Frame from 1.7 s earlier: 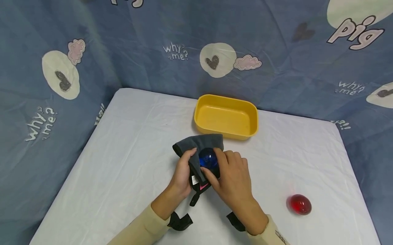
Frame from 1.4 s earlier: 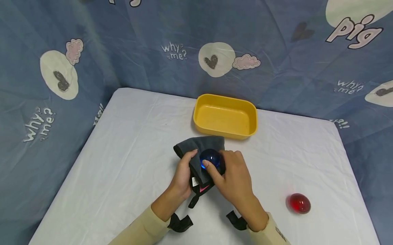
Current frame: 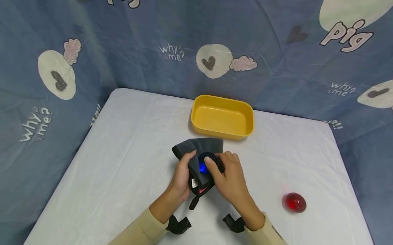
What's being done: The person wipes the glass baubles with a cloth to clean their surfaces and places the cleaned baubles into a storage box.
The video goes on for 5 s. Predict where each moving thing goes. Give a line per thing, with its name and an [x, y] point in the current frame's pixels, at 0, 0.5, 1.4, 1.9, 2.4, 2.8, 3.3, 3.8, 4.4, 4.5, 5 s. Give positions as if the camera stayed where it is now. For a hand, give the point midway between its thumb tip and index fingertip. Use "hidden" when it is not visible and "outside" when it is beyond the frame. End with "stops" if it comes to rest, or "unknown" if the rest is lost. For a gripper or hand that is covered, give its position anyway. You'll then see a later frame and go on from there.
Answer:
blue glass bauble: [208, 163] [209, 159] [211, 162] [210, 163] [213, 164] [210, 164] [212, 162] [213, 158] [213, 161] [213, 161] [218, 159]
folded gray cloth: [197, 160] [198, 156] [199, 158] [199, 159] [202, 161] [199, 161] [200, 159] [201, 156] [202, 158] [203, 158] [205, 157]
left hand: [193, 149] [195, 147] [195, 148] [196, 149] [199, 151] [197, 152] [198, 149] [196, 145] [200, 148] stops
right hand: [203, 158] [201, 159] [204, 159] [201, 162] [208, 165] [207, 158] [203, 161] [206, 159] [205, 161] [205, 161] [212, 160]

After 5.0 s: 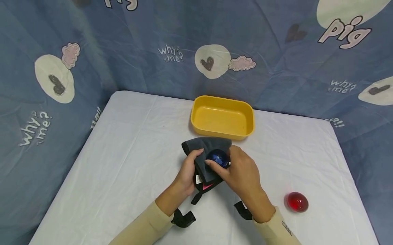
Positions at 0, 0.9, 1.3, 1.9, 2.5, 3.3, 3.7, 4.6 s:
right hand: [212, 161] [209, 157] [211, 157] [210, 155] [212, 152] [209, 154] [210, 155] [213, 158]

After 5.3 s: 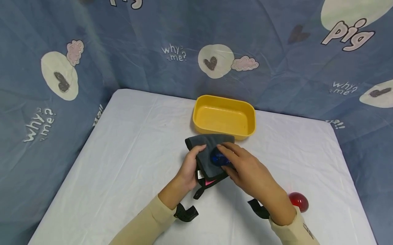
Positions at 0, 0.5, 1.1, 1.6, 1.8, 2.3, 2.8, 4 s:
blue glass bauble: [220, 157] [219, 154] [231, 133] [227, 124] [226, 124] [225, 125] [226, 125] [221, 128]
folded gray cloth: [209, 157] [207, 154] [203, 153] [191, 155] [191, 156] [192, 155] [192, 154] [199, 154]
left hand: [204, 145] [203, 144] [188, 145] [174, 147] [174, 147] [177, 146] [176, 146] [185, 144]
right hand: [213, 157] [211, 152] [224, 132] [220, 122] [218, 122] [217, 127] [218, 127] [262, 155]

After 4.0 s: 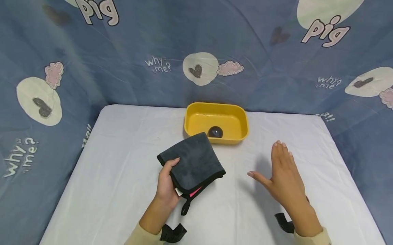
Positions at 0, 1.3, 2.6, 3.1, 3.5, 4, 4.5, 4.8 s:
red glass bauble: hidden [275, 191] [193, 169] [196, 171] [194, 170] [197, 170] stops
left hand: [177, 155] [179, 159] [181, 154] stops
right hand: [256, 158] [268, 184] [189, 169] [192, 168] stops

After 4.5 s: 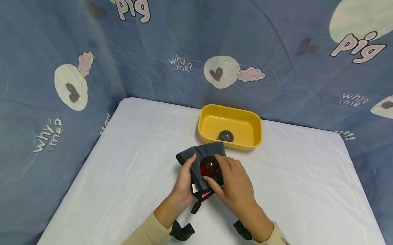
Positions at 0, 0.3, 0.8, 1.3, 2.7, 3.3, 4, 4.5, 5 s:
red glass bauble: [209, 167] [211, 168] [213, 172] [214, 169] [214, 168] [213, 165] [216, 172] stops
left hand: [195, 154] [195, 155] [199, 156] [198, 155] [200, 156] [199, 153] [202, 157] [199, 154] [199, 156]

